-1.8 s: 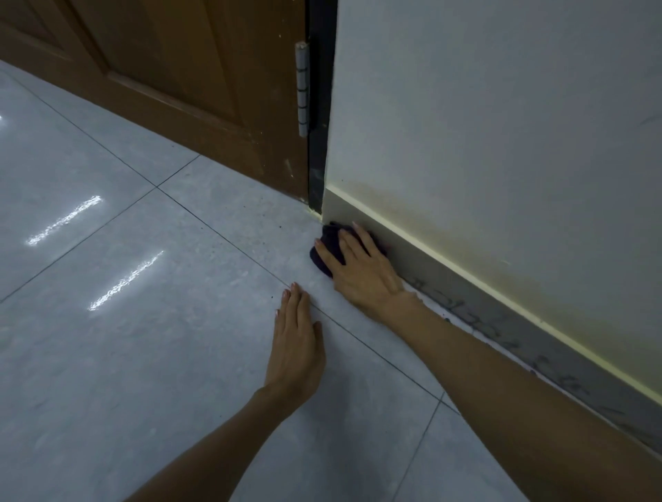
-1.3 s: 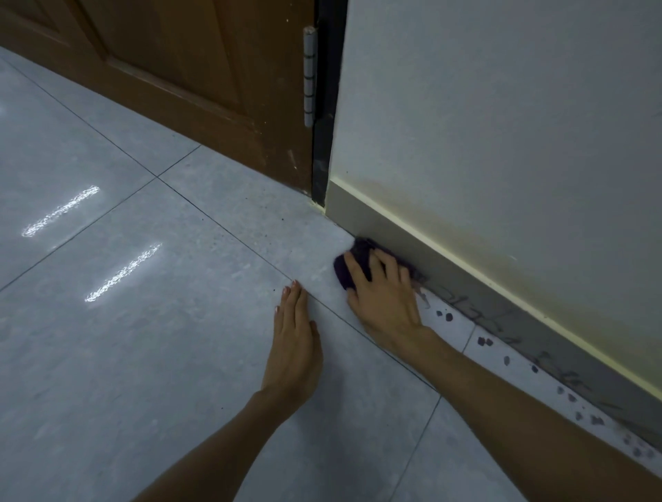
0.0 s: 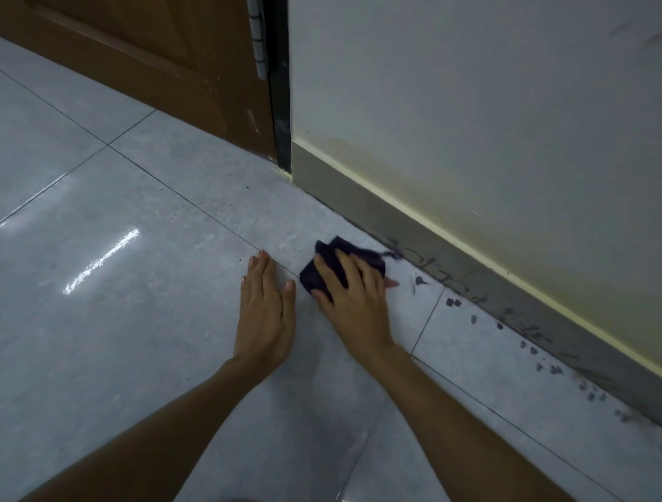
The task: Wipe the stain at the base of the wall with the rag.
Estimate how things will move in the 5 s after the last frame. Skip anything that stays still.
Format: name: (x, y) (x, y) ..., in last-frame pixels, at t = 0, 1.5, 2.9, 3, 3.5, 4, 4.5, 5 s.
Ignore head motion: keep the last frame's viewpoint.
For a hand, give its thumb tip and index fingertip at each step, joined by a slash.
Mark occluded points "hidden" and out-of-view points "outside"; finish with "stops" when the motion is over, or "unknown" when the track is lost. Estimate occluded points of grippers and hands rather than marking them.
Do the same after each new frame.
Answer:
dark purple rag: (342, 267) (334, 221) (408, 289) (418, 301) (339, 218) (440, 291) (468, 323) (490, 350)
left hand: (289, 280)/(265, 251) (301, 285)/(267, 254) (313, 296)/(295, 264) (315, 296)/(295, 264) (317, 295)/(295, 261) (344, 306)/(319, 268) (349, 310)/(326, 277) (370, 331)/(349, 293)
right hand: (321, 284)/(327, 255) (340, 233)/(317, 206) (400, 309)/(401, 287) (419, 324)/(416, 295) (349, 244)/(327, 219) (434, 306)/(413, 278) (457, 344)/(452, 312) (465, 368)/(470, 337)

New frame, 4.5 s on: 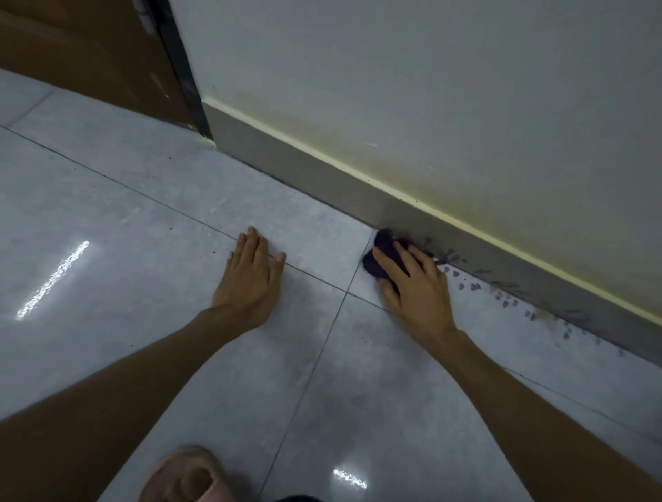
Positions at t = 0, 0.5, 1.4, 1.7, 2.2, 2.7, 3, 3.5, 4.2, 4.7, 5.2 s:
dark purple rag: (393, 256) (414, 276) (398, 237) (390, 231) (449, 283) (432, 288) (408, 301) (397, 235) (412, 248) (467, 310) (469, 322)
left hand: (280, 257)/(259, 233) (301, 273)/(282, 244) (310, 264)/(279, 241) (312, 264)/(281, 241) (319, 268)/(288, 243) (340, 277)/(314, 249) (345, 276)/(315, 248) (358, 279)/(328, 249) (374, 287)/(349, 252) (384, 290)/(357, 254) (412, 303)/(388, 265)
right hand: (385, 275)/(380, 249) (393, 294)/(398, 269) (431, 251)/(391, 236) (401, 235)/(362, 223) (433, 295)/(447, 261) (415, 296)/(433, 272) (382, 316)/(399, 286) (422, 252)/(399, 235) (422, 261)/(403, 236) (442, 317)/(452, 290) (451, 336)/(460, 309)

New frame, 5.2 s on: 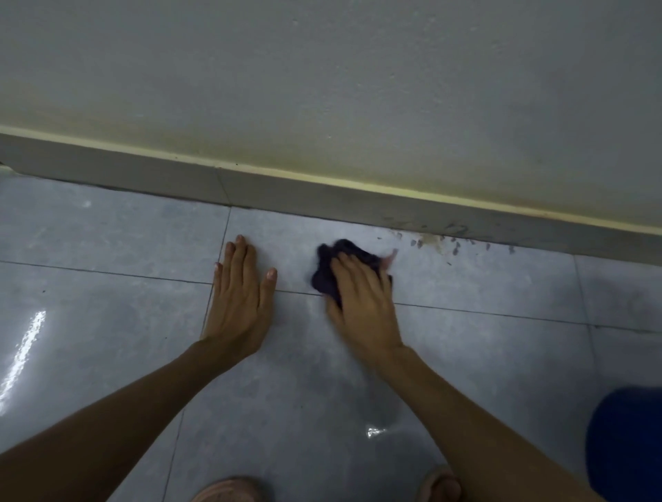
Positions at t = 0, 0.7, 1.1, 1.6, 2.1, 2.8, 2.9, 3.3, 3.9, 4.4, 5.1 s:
dark purple rag: (349, 271) (308, 215) (413, 235) (444, 244) (441, 256) (460, 247) (407, 237) (504, 240) (507, 256) (485, 257) (537, 277)
left hand: (272, 273)/(246, 241) (269, 275)/(243, 241) (291, 270)/(265, 233) (316, 271)/(290, 233) (331, 266)/(306, 232) (342, 266)/(309, 231) (344, 265)/(310, 232) (346, 267)/(317, 229) (372, 269)/(348, 232) (368, 270)/(347, 232) (365, 270)/(344, 232)
right hand: (331, 292)/(339, 260) (334, 217)/(305, 210) (404, 231)/(381, 223) (451, 254)/(435, 233) (431, 269)/(430, 249) (470, 253)/(441, 243) (411, 238)/(386, 239) (507, 245)/(478, 233) (505, 266)/(493, 241) (483, 281)/(477, 251) (522, 271)/(529, 254)

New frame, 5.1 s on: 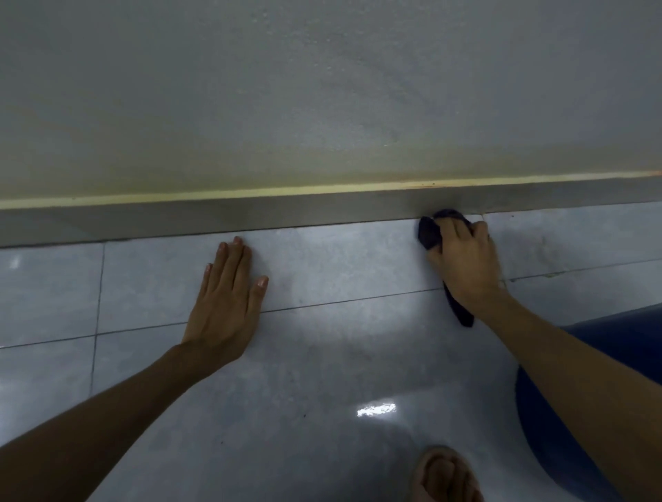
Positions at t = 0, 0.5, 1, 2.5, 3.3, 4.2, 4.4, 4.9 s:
dark purple rag: (447, 246) (303, 240) (261, 246) (475, 222) (466, 254) (438, 297) (419, 320) hidden
left hand: (261, 282)/(238, 244) (221, 286)/(185, 259) (220, 284)/(186, 258) (292, 287)/(275, 246) (291, 289)/(272, 249) (299, 289)/(279, 252) (352, 267)/(336, 243) unknown
right hand: (431, 243)/(437, 225) (313, 252)/(292, 235) (266, 257)/(250, 245) (475, 221)/(465, 218) (439, 259)/(461, 245) (415, 290)/(431, 287) (440, 266)/(433, 282) unknown

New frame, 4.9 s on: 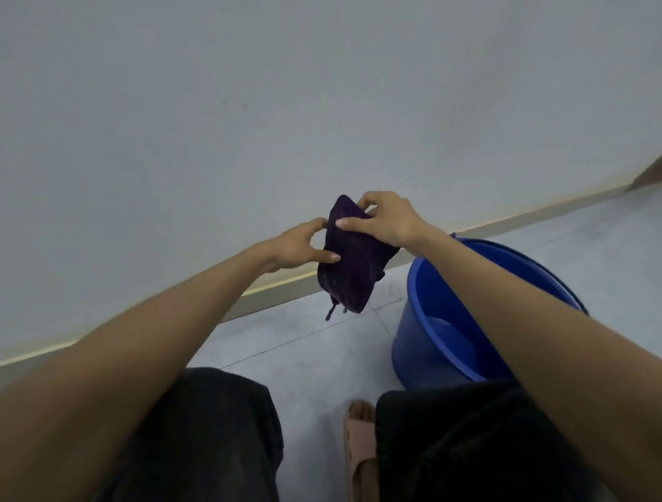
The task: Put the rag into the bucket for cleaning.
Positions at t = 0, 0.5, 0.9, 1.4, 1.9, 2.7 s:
dark purple rag: (354, 254) (444, 279) (433, 343) (433, 348) (440, 341) (448, 338)
left hand: (340, 257)/(338, 228) (422, 271)/(420, 268) (414, 322)/(413, 306) (425, 321)/(436, 303) (427, 324)/(432, 292) (429, 312)/(433, 298)
right hand: (334, 220)/(352, 219) (475, 257)/(482, 254) (450, 320)/(450, 324) (454, 316)/(442, 320) (448, 322)/(458, 328) (467, 325)/(469, 324)

